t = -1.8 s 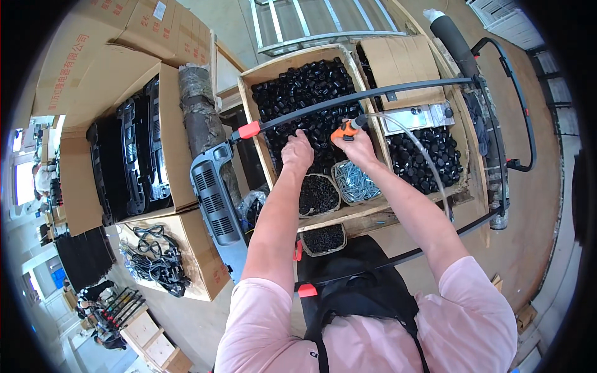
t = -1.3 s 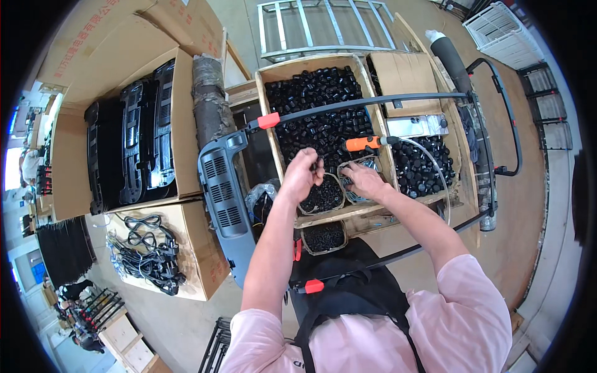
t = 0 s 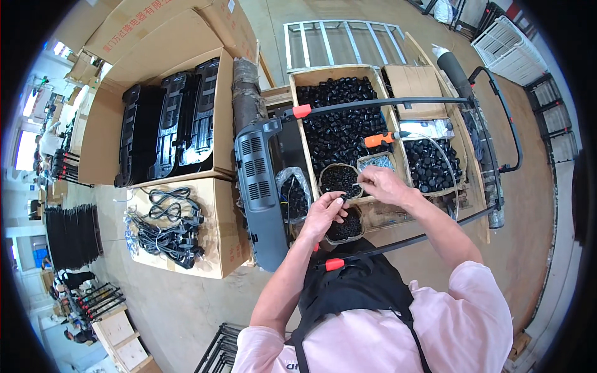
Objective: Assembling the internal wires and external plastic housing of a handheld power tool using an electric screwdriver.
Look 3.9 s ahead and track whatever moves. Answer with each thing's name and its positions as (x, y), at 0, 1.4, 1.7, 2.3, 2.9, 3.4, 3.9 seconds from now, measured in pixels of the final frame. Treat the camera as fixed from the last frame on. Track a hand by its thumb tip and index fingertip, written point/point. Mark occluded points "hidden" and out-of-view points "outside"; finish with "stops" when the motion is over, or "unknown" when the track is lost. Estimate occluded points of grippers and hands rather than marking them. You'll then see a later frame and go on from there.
small black plastic part: hidden hidden hidden (286, 225) (271, 202) (243, 161) hidden
left hand: (341, 200)/(344, 196) (282, 259)/(292, 253) (276, 260)/(285, 252) (275, 229)/(284, 222) (269, 205)/(282, 201) (278, 219)/(293, 213) (289, 217)/(300, 214)
right hand: (364, 185)/(364, 182) (263, 238)/(255, 232) (261, 236)/(254, 231) (281, 218)/(279, 216) (273, 208)/(268, 197) (246, 166)/(242, 158) (314, 163)/(316, 161)

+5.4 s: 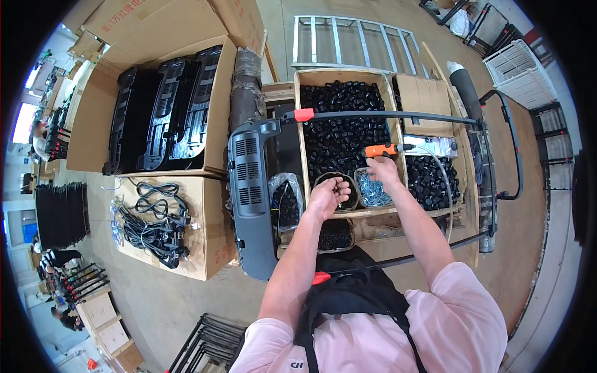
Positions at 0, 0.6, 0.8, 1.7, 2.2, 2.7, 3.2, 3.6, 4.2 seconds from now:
orange pneumatic screwdriver: (381, 150) (368, 143) (379, 145) (308, 185) (289, 182) (239, 148) (222, 147) (209, 142) (210, 155)
left hand: (333, 176)/(342, 179) (336, 194)/(340, 194) (334, 195)/(338, 195) (272, 179)/(282, 179) (262, 176)/(274, 170) (272, 186)/(282, 181) (269, 190)/(277, 188) (254, 184)/(265, 185) (244, 175)/(254, 170)
right hand: (367, 159)/(369, 158) (356, 149)/(364, 137) (364, 149)/(371, 136) (303, 190)/(310, 159) (286, 185)/(296, 155) (245, 153)/(248, 128) (230, 150)/(232, 126) (220, 152)/(221, 133) (222, 161)/(220, 135)

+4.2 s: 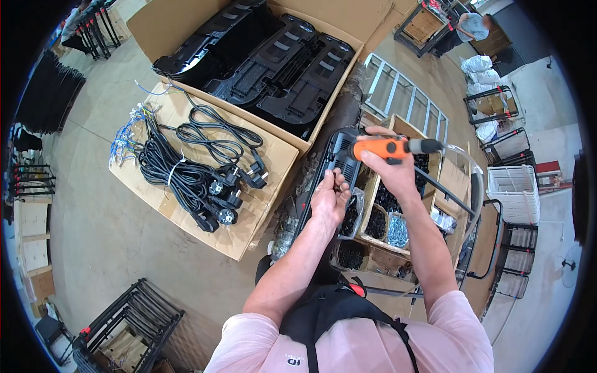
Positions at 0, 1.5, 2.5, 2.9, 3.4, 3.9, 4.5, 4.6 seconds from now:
orange pneumatic screwdriver: (382, 149) (368, 155) (386, 238) (382, 245) (378, 246) (353, 235) (336, 230) (349, 238)
left hand: (328, 171)/(339, 172) (349, 221)/(356, 222) (319, 223)/(326, 223) (318, 228)/(324, 227) (317, 232)/(325, 229) (321, 249)/(331, 247) (310, 243)/(320, 244) (307, 241)/(317, 242)
right hand: (363, 156)/(368, 133) (351, 161)/(356, 144) (369, 244)/(379, 216) (366, 251)/(375, 224) (361, 253)/(369, 226) (337, 242)/(344, 216) (323, 239)/(326, 217) (331, 245)/(337, 220)

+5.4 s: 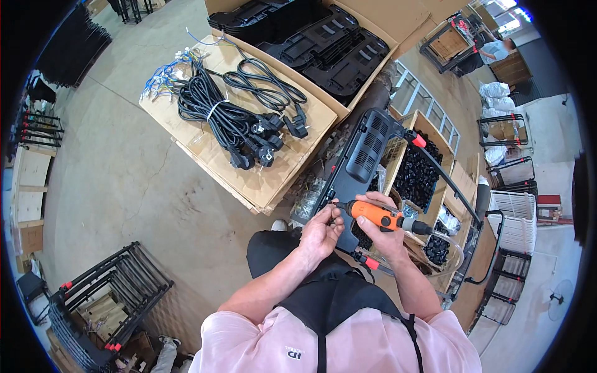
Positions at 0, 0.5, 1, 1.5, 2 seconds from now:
orange pneumatic screwdriver: (376, 214) (366, 214) (398, 221) (423, 322) (375, 264)
left hand: (327, 205)/(335, 203) (327, 207)/(336, 206) (342, 226)/(351, 226) (405, 197)/(404, 192) (375, 265)/(356, 258)
right hand: (360, 221)/(369, 196) (350, 218)/(355, 197) (382, 227)/(394, 201) (420, 322)/(426, 312) (380, 265)/(376, 262)

